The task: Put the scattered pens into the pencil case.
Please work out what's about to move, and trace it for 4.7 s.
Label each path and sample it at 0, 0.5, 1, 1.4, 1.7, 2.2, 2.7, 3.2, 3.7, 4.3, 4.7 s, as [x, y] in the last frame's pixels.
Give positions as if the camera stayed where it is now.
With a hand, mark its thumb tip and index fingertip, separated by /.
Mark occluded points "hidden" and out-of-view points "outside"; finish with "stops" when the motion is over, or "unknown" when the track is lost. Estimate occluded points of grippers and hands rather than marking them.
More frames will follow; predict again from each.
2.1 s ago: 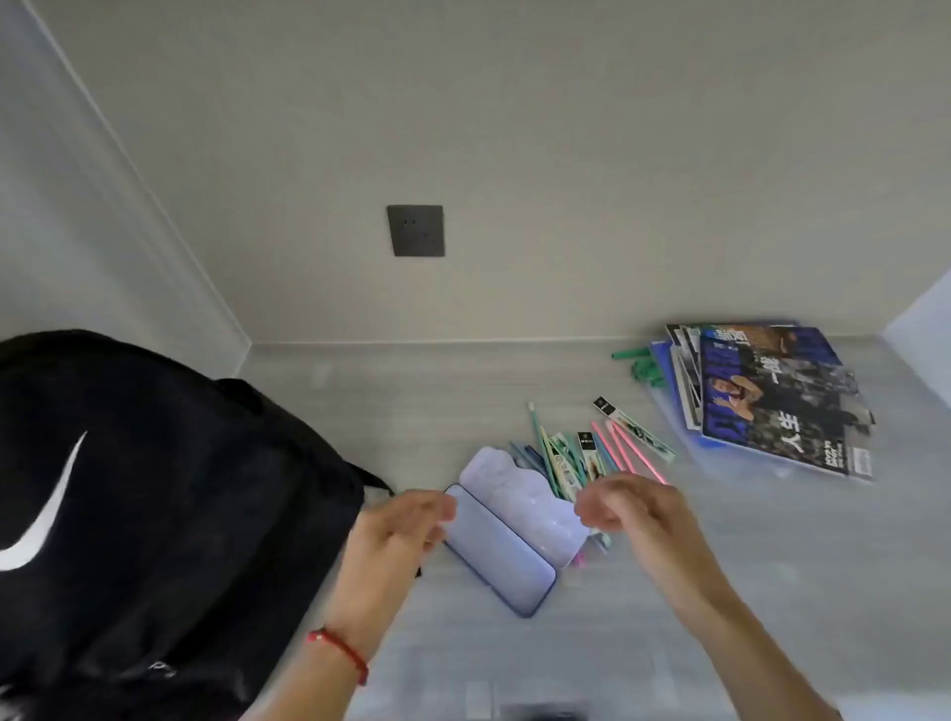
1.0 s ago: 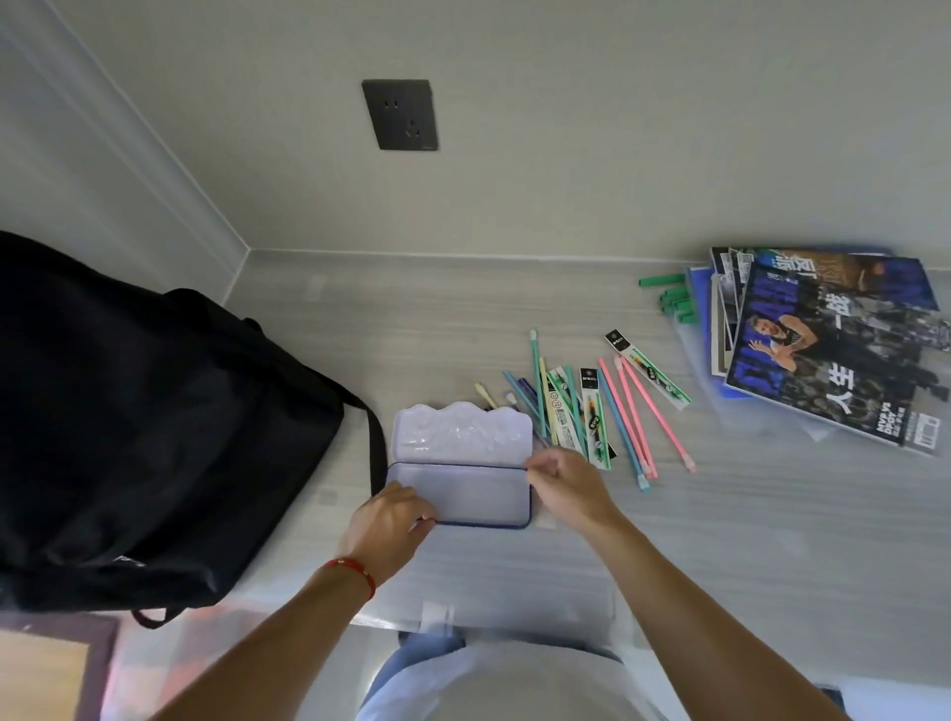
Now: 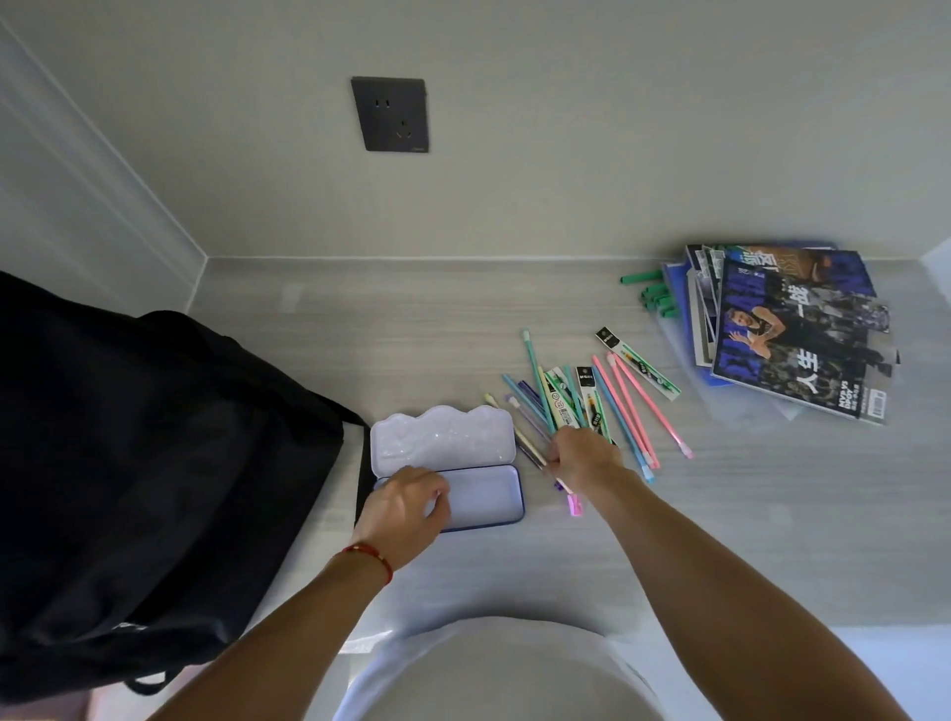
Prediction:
yellow and lilac pencil pair: [529, 443] [541, 422] [531, 433] [504, 454] [472, 474] [454, 493] [452, 510] [456, 521] stops
green and yellow pencil pair: [538, 384] [538, 384] [538, 384] [538, 384] [538, 384] [538, 384] [538, 384] [538, 384] [555, 392] [547, 397] [483, 494]
left hand: [438, 496]/[443, 501] [436, 489]/[445, 483] [415, 454]/[429, 448] [408, 441]/[413, 424] [426, 454]/[434, 439] [408, 492]/[416, 494] [407, 515]/[412, 512] [408, 509]/[410, 515] [409, 498]/[416, 474] [403, 502]/[397, 467] [451, 458]/[459, 464]
right hand: [549, 466]/[558, 461] [565, 442]/[570, 436] [556, 453]/[567, 461] [530, 456]/[539, 462] [504, 475]/[507, 480] [491, 492]/[488, 489] [487, 504]/[488, 495] [528, 478]/[525, 473] [588, 423]/[590, 417] [538, 392]/[551, 410] [484, 499]/[509, 508]

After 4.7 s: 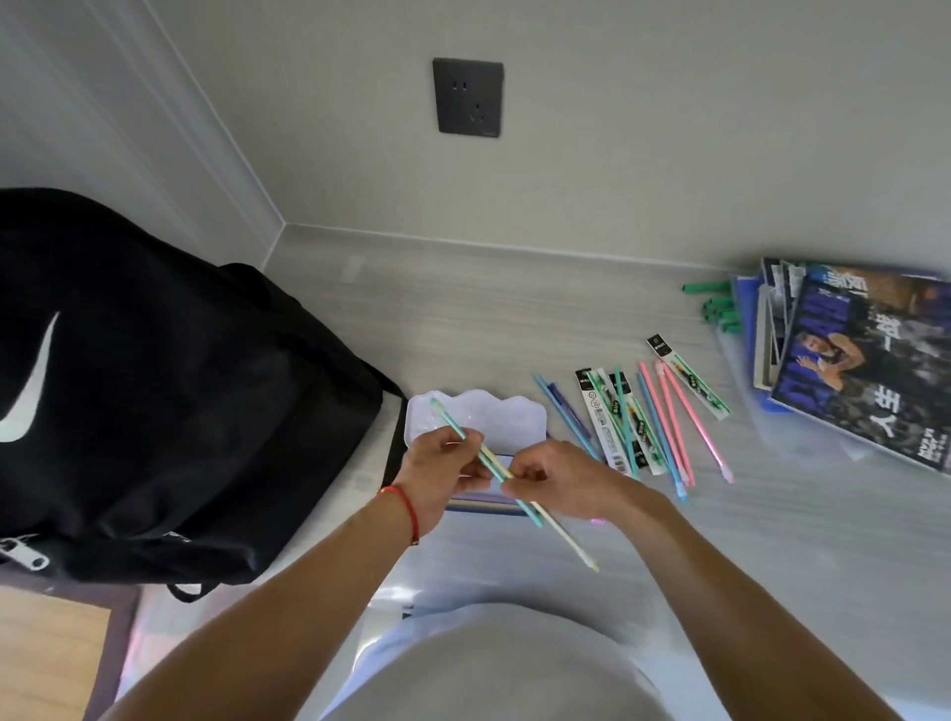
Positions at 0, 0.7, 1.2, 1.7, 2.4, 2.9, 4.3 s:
green and yellow pencil pair: [502, 476] [464, 456] [505, 451] [478, 469] [476, 484] stops
light blue pencil: [568, 421] [568, 421] [568, 421] [568, 421] [568, 421] [561, 414] [470, 458]
left hand: [478, 439]/[485, 446] [466, 454]/[473, 471] [506, 461]/[518, 464] [449, 474]/[466, 466] [444, 478]/[458, 475] [431, 472]/[444, 477] [422, 458]/[429, 454]
right hand: [504, 484]/[528, 497] [541, 449]/[539, 438] [518, 460]/[525, 459] [527, 472]/[530, 466] [530, 485]/[531, 473] [571, 449]/[573, 450] [526, 462]/[526, 459]

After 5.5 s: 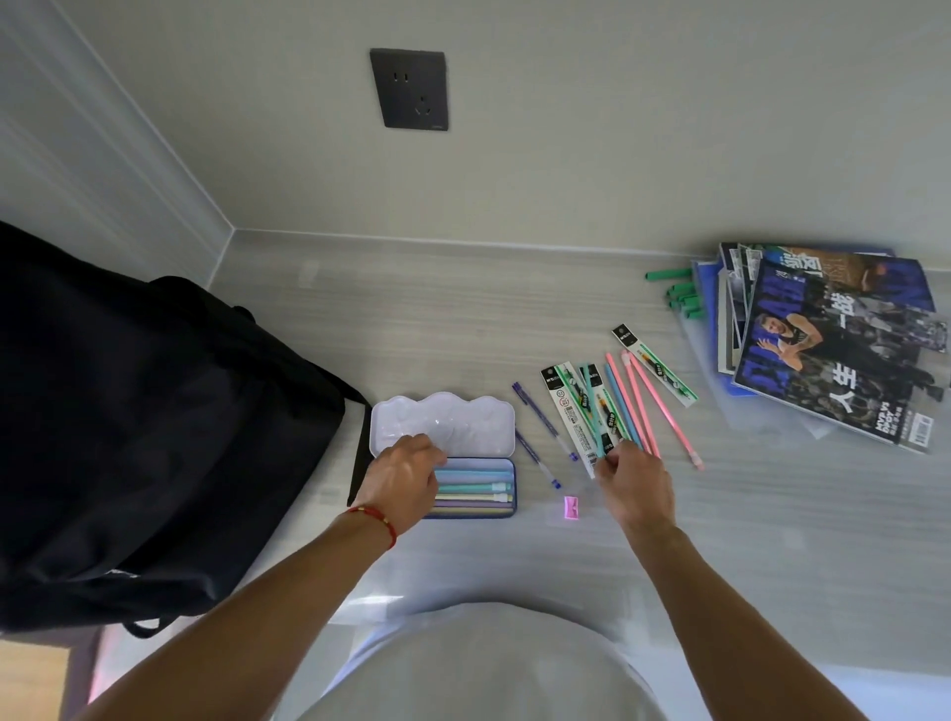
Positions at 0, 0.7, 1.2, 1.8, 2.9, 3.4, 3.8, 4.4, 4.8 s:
teal pencil: [594, 422] [540, 424] [514, 433] [521, 439] [443, 457] [440, 471] [450, 477] stops
left hand: [424, 471]/[441, 462] [416, 500]/[438, 486] [429, 498]/[441, 495] [439, 487]/[439, 493] [418, 509]/[434, 497] [413, 524]/[433, 501] [410, 508]/[429, 481] [427, 499]/[443, 471] [442, 496]/[451, 470]
right hand: [604, 457]/[611, 465] [520, 470]/[523, 471] [515, 484]/[521, 487] [515, 487]/[520, 489] [504, 482]/[495, 479] [513, 503]/[489, 490] [499, 479]/[480, 468] [634, 440]/[657, 433] [633, 431]/[649, 446]

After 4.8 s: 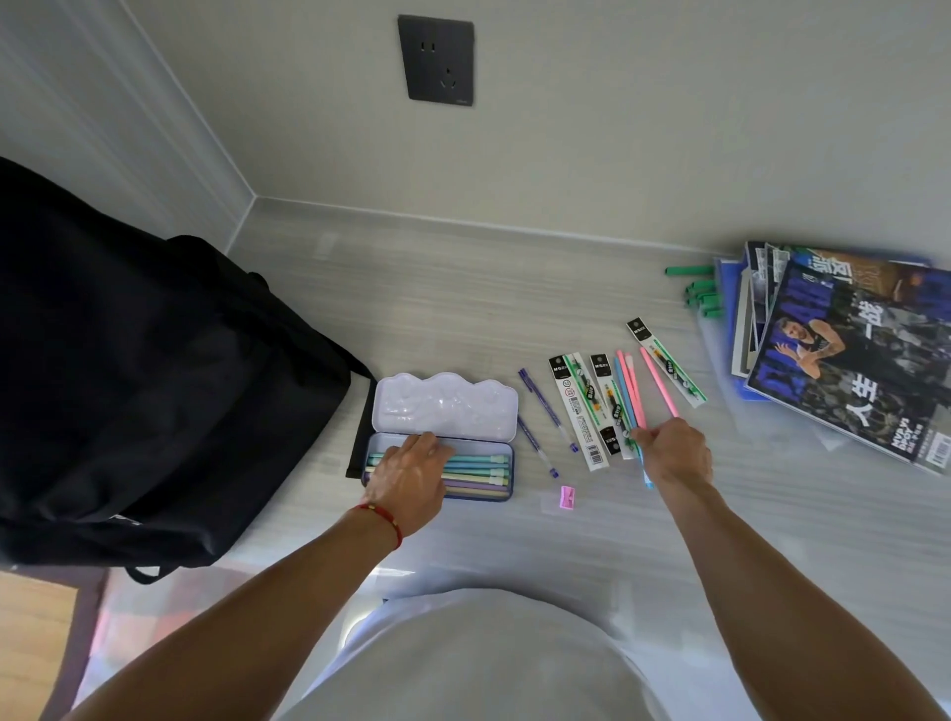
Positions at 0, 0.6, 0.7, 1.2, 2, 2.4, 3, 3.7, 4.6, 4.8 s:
pair of pink pencils: [635, 401] [641, 406] [651, 402] [454, 455] [442, 448] [447, 450] stops
left hand: [438, 475]/[450, 451] [433, 473]/[443, 447] [427, 470]/[443, 446] [351, 457]/[368, 442] [375, 461]/[395, 440] [390, 450]/[402, 443] [384, 455]/[397, 446] [392, 463]/[402, 438] [408, 457]/[428, 442] [403, 468]/[425, 457]
right hand: [637, 427]/[652, 443] [645, 433]/[657, 448] [651, 428]/[661, 448] [486, 467]/[497, 465] [487, 443]/[486, 431] [497, 455]/[495, 450] [497, 457]/[498, 452] [504, 451]/[505, 453] [651, 462]/[673, 458] [657, 470]/[683, 477]

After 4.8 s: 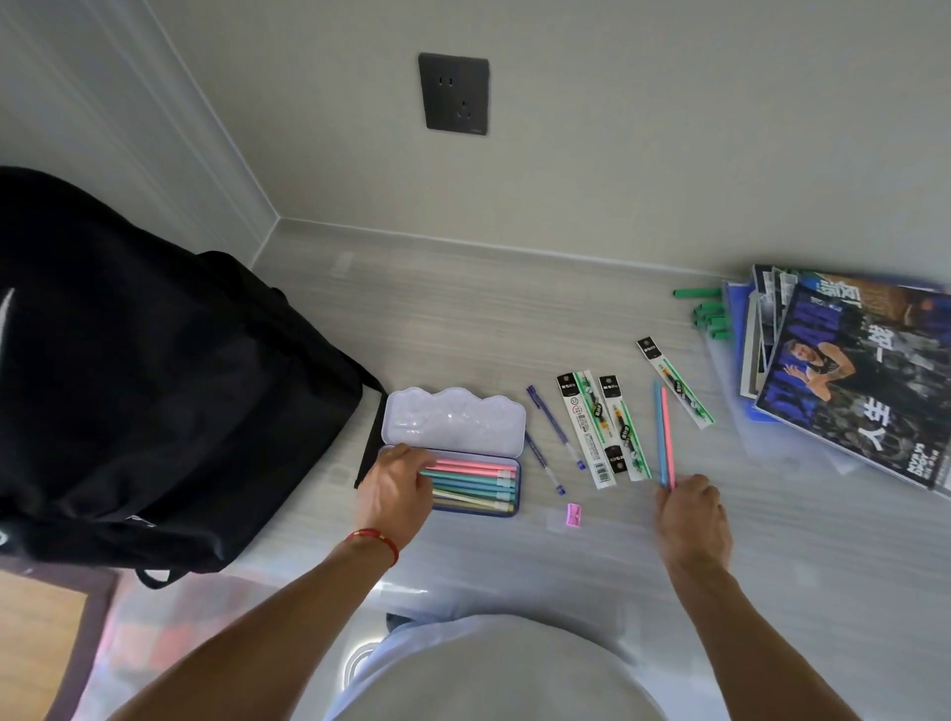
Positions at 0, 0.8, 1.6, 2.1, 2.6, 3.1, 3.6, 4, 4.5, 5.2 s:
blue and pink pencil pair: [666, 443] [656, 470] [460, 477] [460, 481] [459, 489] stops
left hand: [410, 480]/[433, 469] [399, 466]/[424, 459] [402, 471]/[409, 461] [402, 475]/[413, 463] [401, 483]/[406, 477] [399, 474]/[409, 469] [401, 474]/[410, 468] [394, 468]/[406, 463] [391, 467]/[406, 452] [368, 455]/[384, 447]
right hand: [665, 489]/[692, 497] [661, 524]/[667, 535] [495, 478]/[493, 471] [495, 480]/[494, 474] [495, 484]/[494, 478] [501, 491]/[499, 475] [506, 493]/[501, 479] [503, 487]/[498, 484] [549, 454]/[563, 449] [553, 460]/[564, 464]

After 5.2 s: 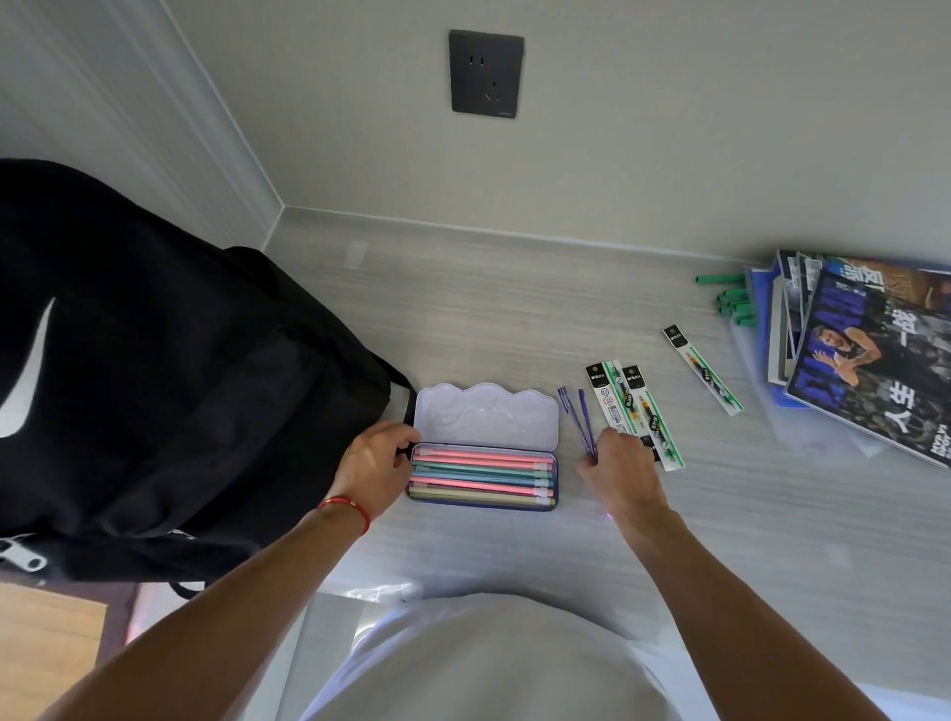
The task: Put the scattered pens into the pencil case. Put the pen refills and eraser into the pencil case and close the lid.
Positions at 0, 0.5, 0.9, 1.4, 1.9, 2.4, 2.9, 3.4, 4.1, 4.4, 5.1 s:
pair of blue gel pens: [582, 427] [455, 456] [450, 451] [507, 460] [507, 460] [507, 460] [507, 460] [507, 460] hidden hidden hidden
bunch of pen refill packets: [635, 416] [635, 416] [635, 416] [629, 416] [627, 416] [617, 409] [619, 397] [693, 371] [511, 459] [479, 461] [485, 468]
single pen refill packet: [703, 370] [703, 370] [703, 370] [703, 370] [703, 370] [703, 370] [703, 370] [694, 372] [509, 459] [479, 461] [486, 468]
left hand: [403, 454]/[419, 445] [414, 469]/[420, 442] [418, 460]/[433, 436] [440, 452]/[454, 424] [489, 456]/[505, 424] [559, 428]/[572, 400] [571, 423]/[584, 397] [565, 439]/[575, 410] [506, 440]/[509, 441] [440, 441]/[443, 434] [436, 474]/[453, 447]
right hand: [590, 453]/[600, 456] [506, 462]/[499, 462] [501, 457]/[486, 458] [617, 450]/[647, 418] [658, 455]/[647, 429] [642, 450]/[642, 421] [642, 420]/[643, 412] [706, 392]/[721, 386] [538, 481]/[526, 456] [515, 483]/[524, 466] [547, 464]/[532, 454]

